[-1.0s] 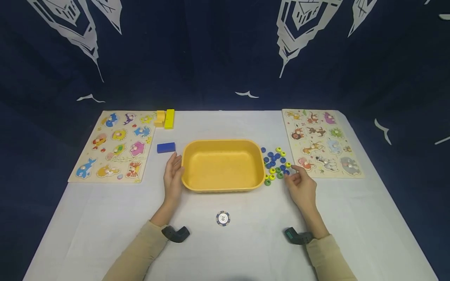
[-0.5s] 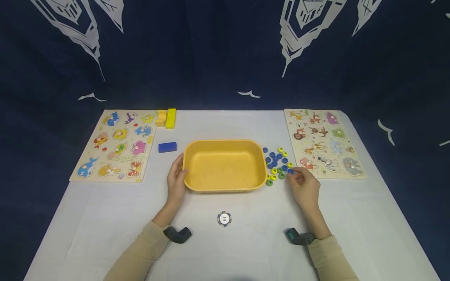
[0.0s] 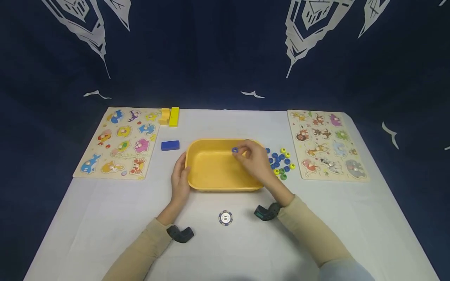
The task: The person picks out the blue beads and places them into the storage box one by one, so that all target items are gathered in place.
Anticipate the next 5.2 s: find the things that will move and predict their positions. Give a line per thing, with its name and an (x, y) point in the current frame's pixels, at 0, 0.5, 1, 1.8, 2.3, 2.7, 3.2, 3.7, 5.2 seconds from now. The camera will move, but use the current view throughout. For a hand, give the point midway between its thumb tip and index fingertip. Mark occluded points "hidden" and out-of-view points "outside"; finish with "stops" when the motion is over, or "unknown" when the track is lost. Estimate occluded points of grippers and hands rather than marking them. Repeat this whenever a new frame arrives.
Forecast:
blue bead: (235, 150) (198, 162) (195, 166) stops
blue bead: (287, 169) (287, 169) (287, 169) (287, 169) (287, 168) (286, 162) (217, 150) (199, 160) (197, 162)
right hand: (240, 151) (204, 163) (217, 154) (295, 167) (293, 168) (289, 161) (222, 151) (205, 160) (294, 158)

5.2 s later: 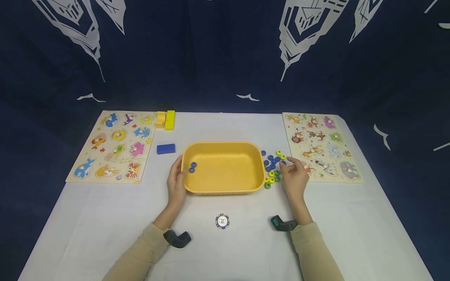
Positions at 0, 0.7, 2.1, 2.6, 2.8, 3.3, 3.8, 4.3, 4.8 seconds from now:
blue bead: (283, 162) (283, 162) (197, 168) stops
blue bead: (268, 169) (268, 169) (268, 169) (268, 168) (268, 168) (269, 167) (262, 150) (206, 156) (200, 164)
right hand: (289, 160) (289, 162) (205, 163) (270, 158) (275, 164) (272, 168) (264, 150) (209, 155) (205, 163)

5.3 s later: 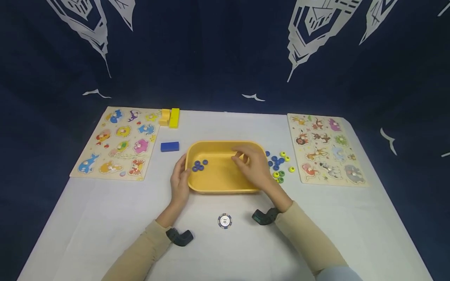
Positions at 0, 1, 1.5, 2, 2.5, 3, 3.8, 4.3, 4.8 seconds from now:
blue bead: (276, 168) (276, 168) (276, 168) (261, 151) (210, 160) (206, 166) stops
right hand: (238, 154) (282, 165) (280, 166) (264, 151) (215, 160) (215, 162) (280, 158) stops

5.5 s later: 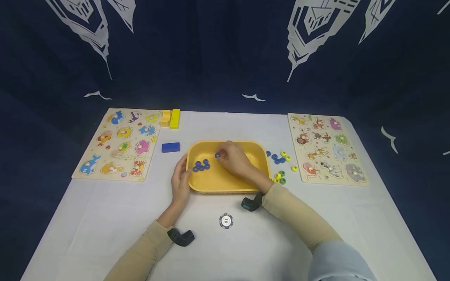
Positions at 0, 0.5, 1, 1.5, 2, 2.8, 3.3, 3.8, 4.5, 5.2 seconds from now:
blue bead: (218, 155) (210, 163) stops
blue bead: (277, 161) (277, 161) (277, 161) (277, 161) (279, 160) (225, 151) (214, 162) stops
right hand: (224, 155) (220, 159) (277, 154) (283, 159) (283, 160) (230, 152) (221, 162) (256, 150) (288, 157) (282, 153)

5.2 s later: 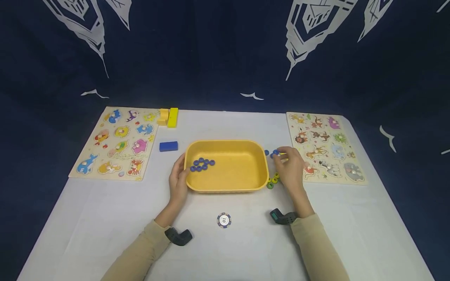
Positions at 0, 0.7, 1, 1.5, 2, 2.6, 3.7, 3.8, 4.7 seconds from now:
blue bead: (276, 152) (212, 164) stops
blue bead: (272, 155) (272, 155) (272, 155) hidden hidden (273, 156) (219, 160) (218, 161) (217, 164)
right hand: (280, 152) (218, 164) (217, 165) (249, 151) (280, 150) (277, 156) (226, 160) (225, 162) (276, 144)

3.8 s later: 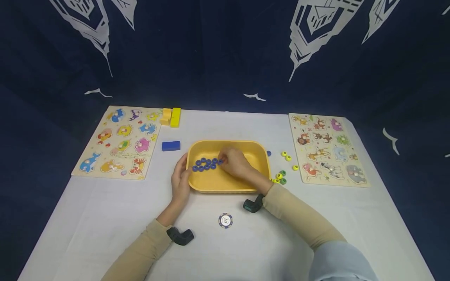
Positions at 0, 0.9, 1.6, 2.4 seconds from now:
blue bead: (269, 153) (269, 153) (269, 153) (255, 145)
right hand: (227, 162) (278, 145) (275, 151) (259, 145)

